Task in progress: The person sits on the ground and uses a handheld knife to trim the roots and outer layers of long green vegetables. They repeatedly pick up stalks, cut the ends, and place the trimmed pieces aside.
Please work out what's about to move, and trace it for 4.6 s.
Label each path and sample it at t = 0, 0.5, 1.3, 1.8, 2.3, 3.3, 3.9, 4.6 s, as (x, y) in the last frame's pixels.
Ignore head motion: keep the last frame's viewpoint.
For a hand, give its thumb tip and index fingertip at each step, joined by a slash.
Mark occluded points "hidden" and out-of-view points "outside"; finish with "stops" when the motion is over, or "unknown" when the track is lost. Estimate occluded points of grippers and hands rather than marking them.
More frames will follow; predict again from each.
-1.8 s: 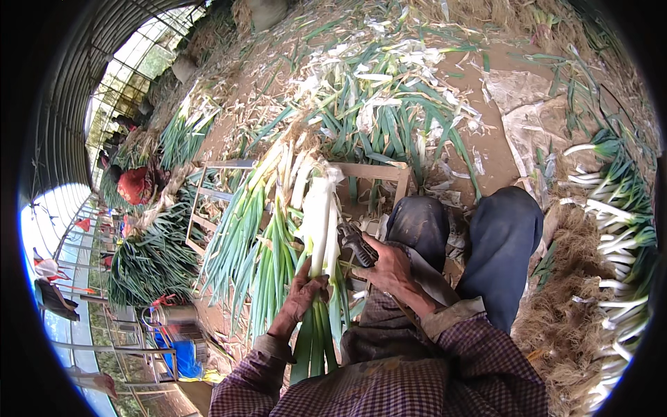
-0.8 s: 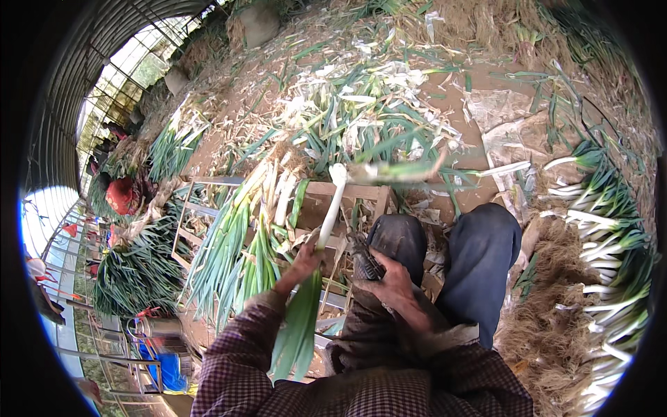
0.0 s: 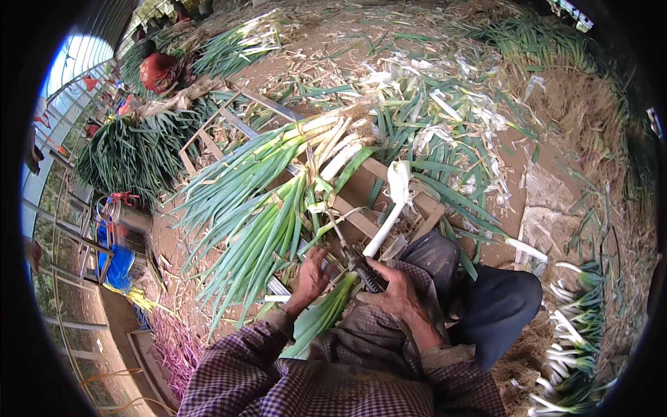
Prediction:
black handheld trimming tool with hose: (363, 269) (352, 282) (353, 278) (358, 272) (357, 274) (357, 261) (358, 218) (360, 220)
long green onion: hidden (300, 189) (303, 202) (329, 230) (330, 229) (324, 232) (324, 232) (316, 231)
left hand: (335, 264)/(331, 250) (286, 210)/(280, 201) (300, 234)/(293, 229) (324, 271)/(320, 262) (326, 252)/(316, 245) (325, 257)/(313, 239) (324, 261)/(315, 244) (308, 258)/(307, 242)
right hand: (360, 298)/(369, 259) (349, 309)/(355, 271) (350, 305)/(358, 264) (354, 296)/(363, 263) (357, 301)/(364, 265) (353, 286)/(364, 251) (352, 240)/(366, 211) (356, 245)/(370, 214)

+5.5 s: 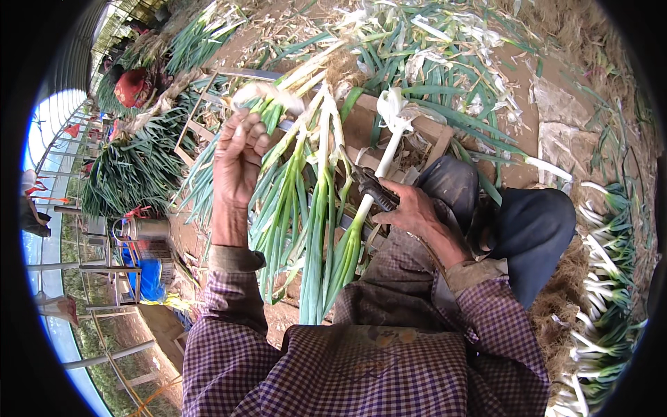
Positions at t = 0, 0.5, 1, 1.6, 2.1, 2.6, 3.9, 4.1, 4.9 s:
black handheld trimming tool with hose: (374, 189) (376, 204) (390, 169) (390, 195) (367, 219) (352, 212) (368, 198) (369, 191) (375, 177)
long green onion: (322, 179) (322, 173) (345, 196) (356, 212) (341, 210) stops
slender green onion: hidden hidden hidden (308, 163) (308, 163) (305, 179) (328, 179) (326, 175) (330, 205)
left hand: (237, 130)/(246, 115) (331, 181)/(316, 169) (350, 214)/(337, 197) (366, 227)/(357, 207) (297, 198)/(289, 187) (301, 206)/(295, 195) (333, 192)/(322, 174) (334, 178)/(323, 165) (340, 212)/(335, 206)
right hand: (378, 220)/(381, 183) (381, 234)/(381, 192) (387, 195)/(397, 159) (395, 219)/(396, 183) (375, 246)/(371, 204) (358, 240)/(358, 201) (370, 227)/(372, 187) (371, 223)/(376, 184) (373, 204)/(383, 170)

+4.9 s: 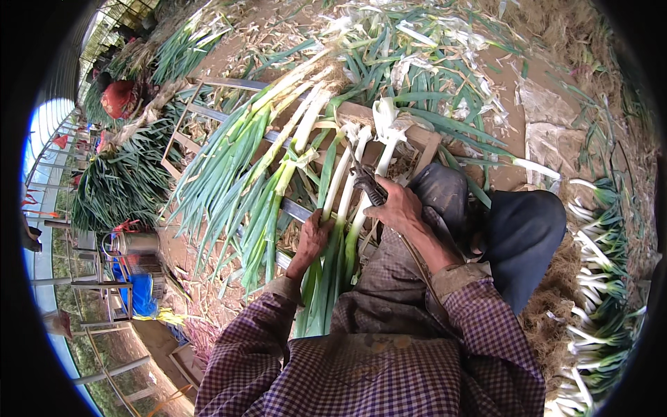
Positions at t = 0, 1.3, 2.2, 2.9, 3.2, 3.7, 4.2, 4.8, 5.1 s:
black handheld trimming tool with hose: (369, 186) (368, 183) (376, 181) (346, 234) (333, 244) (332, 256) (334, 247) (339, 197) (344, 247)
slender green onion: (325, 216) (325, 218) (337, 210) (338, 217) (331, 223) stops
green onion with loose skin: (282, 183) (282, 183) (282, 183) (282, 183) (282, 183) (271, 191) (273, 205) (280, 209) (278, 214)
left hand: (334, 221)/(328, 215) (331, 224)/(326, 219) (348, 216)/(339, 202) (345, 235)/(338, 222) (298, 239)/(286, 222) (278, 225)/(268, 210) (282, 233)/(273, 222) (288, 244)/(280, 233) (291, 247)/(287, 237)
right hand: (368, 213)/(376, 179) (368, 210)/(375, 174) (372, 208)/(384, 176) (358, 253)/(357, 212) (346, 273)/(337, 235) (343, 279)/(333, 239) (343, 274)/(339, 234) (339, 225)/(343, 189) (349, 274)/(347, 233)

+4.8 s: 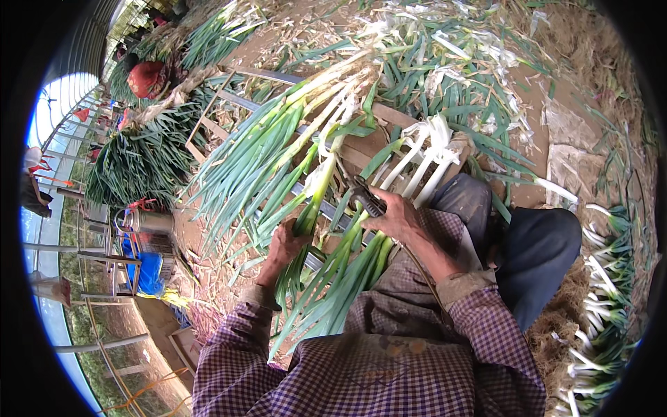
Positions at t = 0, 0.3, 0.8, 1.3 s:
black handheld trimming tool with hose: (366, 197) (367, 247) (364, 268) (360, 217)
green onion with loose skin: (315, 201) (315, 205) (313, 209) (314, 219)
right hand: (364, 225)/(370, 190) (369, 274)/(370, 233) (372, 295)/(370, 252) (363, 246)/(365, 212)

